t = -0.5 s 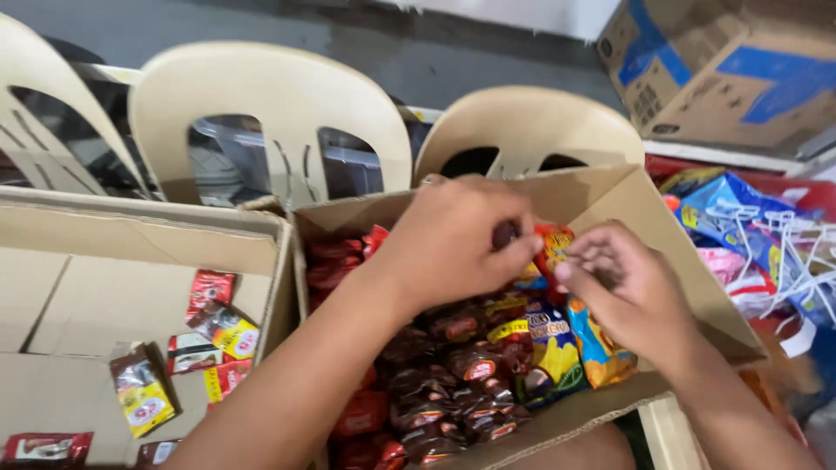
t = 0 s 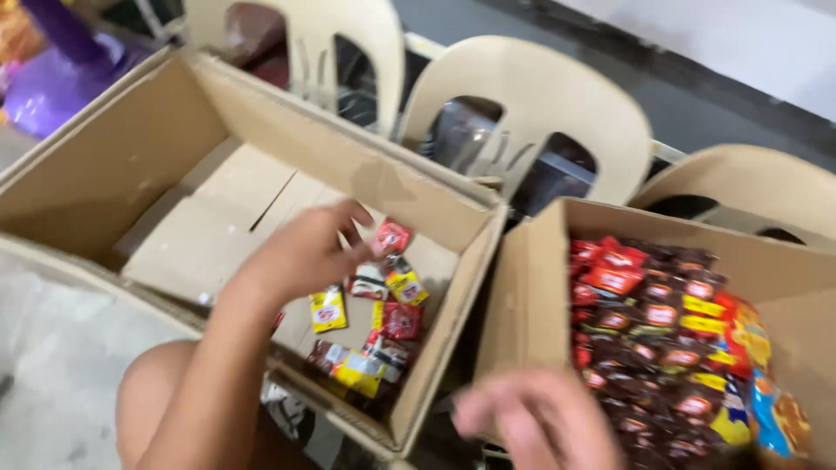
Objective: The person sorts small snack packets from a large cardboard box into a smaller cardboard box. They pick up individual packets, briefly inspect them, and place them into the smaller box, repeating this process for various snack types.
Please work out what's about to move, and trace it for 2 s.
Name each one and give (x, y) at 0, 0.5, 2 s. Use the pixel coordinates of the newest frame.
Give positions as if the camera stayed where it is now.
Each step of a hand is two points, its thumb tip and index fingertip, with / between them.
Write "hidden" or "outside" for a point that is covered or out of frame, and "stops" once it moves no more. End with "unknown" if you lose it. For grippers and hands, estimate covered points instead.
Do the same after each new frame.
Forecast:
yellow and brown snack packet: (328, 304) (328, 304) (343, 293)
left hand: (377, 257)/(372, 233) (276, 287)/(281, 266) (315, 288)/(309, 275)
right hand: (529, 400)/(500, 396) (364, 289)/(359, 285) (395, 345)/(396, 329)

